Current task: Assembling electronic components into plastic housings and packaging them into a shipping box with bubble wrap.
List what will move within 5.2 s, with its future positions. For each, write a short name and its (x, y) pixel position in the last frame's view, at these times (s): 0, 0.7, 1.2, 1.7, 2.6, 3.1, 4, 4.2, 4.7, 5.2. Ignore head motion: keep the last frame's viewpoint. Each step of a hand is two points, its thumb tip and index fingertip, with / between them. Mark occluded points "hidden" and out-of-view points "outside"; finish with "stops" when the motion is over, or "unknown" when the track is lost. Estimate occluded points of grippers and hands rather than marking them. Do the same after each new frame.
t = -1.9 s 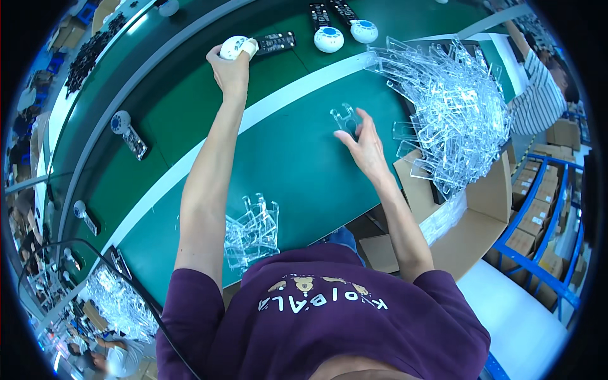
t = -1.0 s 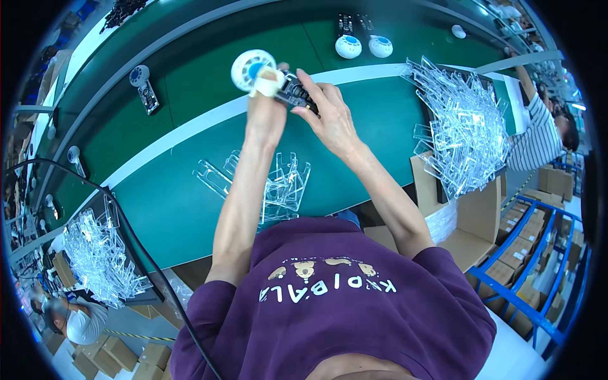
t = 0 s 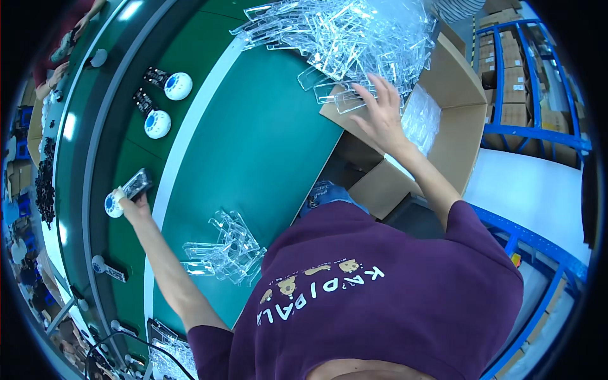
white handheld fan with black handle: (128, 193) (102, 318) stops
white handheld fan with black handle: (152, 116) (152, 116) (152, 116) (113, 202) (148, 200) (157, 188) (133, 156) (130, 146) stops
white handheld fan with black handle: (171, 84) (171, 84) (171, 84) (171, 84) (171, 84) (171, 84) (171, 84) (171, 84) (112, 257) (93, 319)
clear plastic cover: (137, 183) (116, 204) (116, 204) (116, 204) (116, 204) (116, 204) hidden hidden hidden hidden
clear plastic cover: (314, 76) (314, 76) (314, 76) (237, 144) (181, 177) (184, 163) (157, 149) (142, 149) stops
clear plastic cover: hidden hidden hidden (306, 81) (306, 81) (306, 81) (306, 81) (299, 94) (227, 136) (224, 153)
left hand: (117, 188)/(120, 186) (131, 178)/(131, 179) (138, 163)/(144, 167) (133, 183)/(115, 199) (130, 191)/(134, 189) (150, 185)/(149, 173) (126, 146)/(130, 147) (114, 165)/(106, 172) (125, 240)/(129, 257) (97, 261)/(93, 266)
right hand: (356, 111)/(353, 88) (366, 60)/(363, 51) (343, 26)/(332, 27) (249, 137)/(241, 127) (192, 191)/(166, 174) (190, 175)/(156, 165) (234, 110)/(226, 99) (305, 90)/(282, 83) (236, 149)/(217, 129) (240, 145)/(213, 161)

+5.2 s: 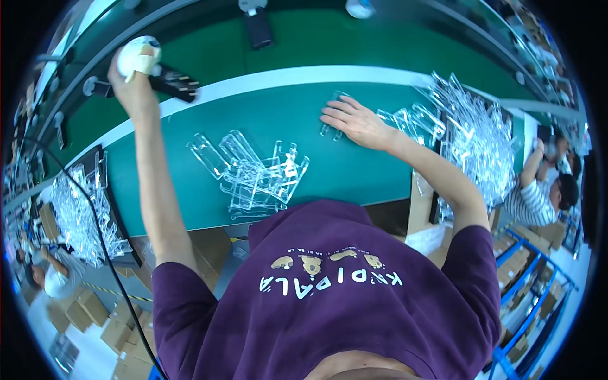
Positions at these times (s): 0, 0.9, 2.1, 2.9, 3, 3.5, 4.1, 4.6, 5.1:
white handheld fan with black handle: (152, 68) (314, 67) (330, 109) (335, 131) (341, 144) outside (231, 15) stops
white handheld fan with black handle: (361, 8) (361, 8) (361, 8) (361, 8) (361, 8) (361, 8) (216, 6) (258, 82) (311, 73)
clear plastic cover: (335, 116) (316, 90) (366, 101) (369, 115) (364, 124) (321, 16) (232, 29) stops
clear plastic cover: hidden (392, 122) (392, 122) (392, 122) (392, 122) (385, 119) (337, 99) (324, 107) (307, 94)
left hand: (146, 48)/(127, 49) (270, 43)/(274, 25) (359, 133)/(325, 69) (355, 138)/(333, 85) (358, 145)/(344, 97) (278, 13)/(266, 12) (189, 16)/(166, 22) (234, 35)/(230, 35) (290, 43)/(271, 38)
right hand: (348, 125)/(325, 111) (300, 107)/(319, 67) (374, 74)/(346, 79) (371, 81)/(344, 90) (372, 79)/(345, 89) (392, 117)/(401, 101) (341, 114)/(357, 98) (324, 121)/(336, 94) (306, 114)/(314, 81)

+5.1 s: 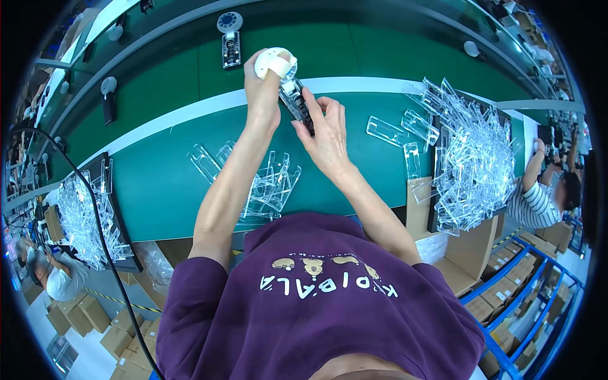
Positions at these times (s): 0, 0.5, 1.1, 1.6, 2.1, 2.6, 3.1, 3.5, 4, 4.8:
white handheld fan with black handle: (285, 81) (280, 86) (289, 53) (257, 29) (186, 53) stops
white handheld fan with black handle: (474, 50) (474, 50) (474, 50) (474, 50) (474, 50) (441, 27) (420, 44) (287, 100) (290, 118) (327, 115)
clear plastic cover: (298, 104) (305, 105) (301, 71) (264, 48) (188, 66) stops
clear plastic cover: (388, 132) (388, 132) (388, 132) (381, 130) (361, 134) (361, 134) (361, 134) (354, 132) (352, 130) (323, 131)
left hand: (283, 57)/(268, 53) (289, 78)/(297, 74) (295, 40)/(294, 44) (272, 33)/(268, 28) (291, 49)/(293, 45) (290, 54)/(293, 50) (371, 76)/(357, 29) (241, 61)/(256, 59) (249, 75)/(273, 74) (303, 84)/(304, 68)
right hand: (301, 124)/(308, 93) (326, 101)/(326, 89) (342, 72)/(328, 83) (383, 141)/(382, 135) (376, 76)/(380, 65) (414, 33)/(410, 19) (358, 51)/(354, 41) (350, 137)/(347, 113) (362, 138)/(374, 120) (314, 138)/(336, 112)

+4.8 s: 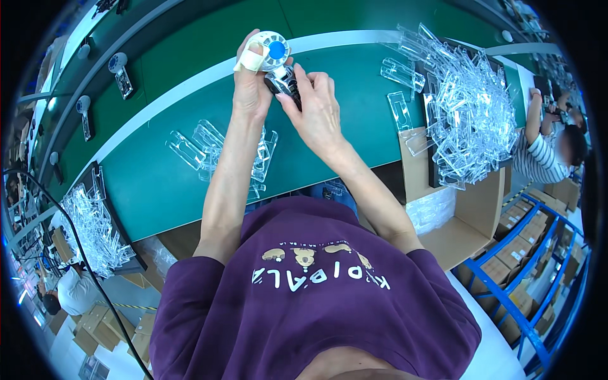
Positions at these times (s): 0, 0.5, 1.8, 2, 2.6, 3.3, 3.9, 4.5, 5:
white handheld fan with black handle: (277, 65) (268, 63) (106, 99) (106, 99) hidden hidden hidden hidden hidden
clear plastic cover: (287, 87) (294, 81) (108, 109) (108, 109) hidden hidden hidden hidden hidden
small pile of clear plastic covers: (223, 157) (223, 157) (244, 149) (253, 136) (202, 144) stops
bunch of clear plastic bags: hidden hidden hidden hidden (428, 209) (376, 193) (380, 187) (377, 194) (417, 212)
left hand: (254, 45)/(259, 32) (275, 51)/(285, 46) (239, 106)/(235, 88) (238, 120)/(233, 102) (414, 196)/(422, 183) (374, 166)/(366, 149) (384, 177)/(383, 165) (386, 199)/(392, 188) (432, 207)/(435, 178)
right hand: (282, 98)/(300, 67) (294, 97)/(309, 62) (258, 185)/(240, 167) (265, 173)/(244, 157) (436, 221)/(434, 218) (392, 210)/(392, 224) (394, 188)/(391, 204) (396, 186)/(381, 185) (432, 213)/(424, 203)

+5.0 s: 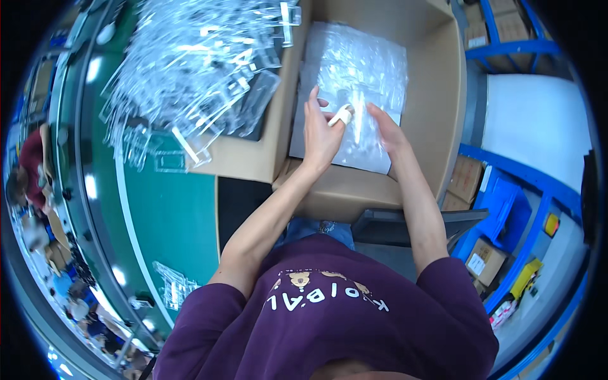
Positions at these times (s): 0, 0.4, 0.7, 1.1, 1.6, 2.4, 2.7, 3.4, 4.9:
bunch of clear plastic bags: (356, 123) (201, 223) (183, 241) (183, 249) (179, 256) (159, 273) (148, 282) (178, 306) (167, 326)
left hand: (349, 114)/(316, 90) (183, 220)/(183, 202) (177, 242)/(168, 231) (180, 241)/(173, 232) (164, 254)/(161, 247) (156, 275)/(150, 272) (140, 288)/(136, 284) (182, 269)/(168, 261) (168, 293)/(163, 289)
right hand: (366, 106)/(354, 104) (191, 205)/(187, 188) (174, 219)/(168, 212) (167, 228)/(163, 223) (166, 225)/(165, 224) (153, 234)/(151, 234) (139, 256)/(137, 255) (172, 263)/(169, 267) (237, 205)/(231, 198)

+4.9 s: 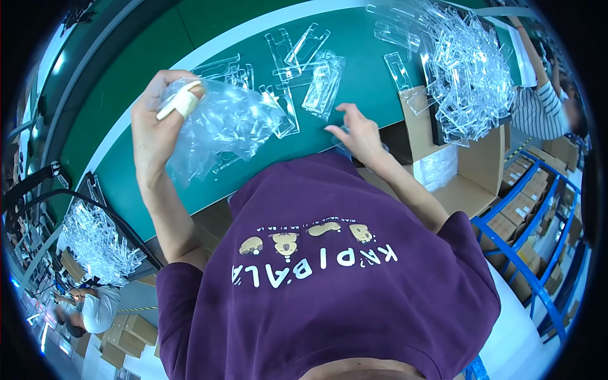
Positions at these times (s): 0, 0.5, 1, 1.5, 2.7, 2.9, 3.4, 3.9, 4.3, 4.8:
white handheld fan with black handle: outside outside outside outside outside outside outside outside (146, 36) (139, 31)
clear plastic cover: hidden hidden hidden (164, 140) hidden hidden (189, 86) (217, 67) (300, 38) (354, 73)
bunch of clear plastic bags: (220, 123) (252, 152) (287, 166) (196, 260) (180, 263) (213, 231) stops
small clear plastic bag: (323, 85) (358, 118) (241, 160) hidden hidden hidden hidden hidden hidden hidden
left hand: (198, 92)/(196, 81) (250, 113)/(249, 77) (292, 174)/(281, 111) (194, 238)/(197, 230) (185, 227)/(184, 230) (196, 223)/(196, 225) (245, 197)/(242, 195) (216, 236)/(222, 228) (124, 44)/(129, 61) (124, 12)/(119, 12)
right hand: (335, 121)/(340, 113) (349, 88)/(351, 90) (250, 117)/(260, 113) (188, 165)/(186, 162) (241, 146)/(248, 150) (248, 141)/(253, 145) (209, 85)/(207, 75) (217, 74)/(199, 60) (293, 45)/(294, 39) (361, 100)/(361, 76)

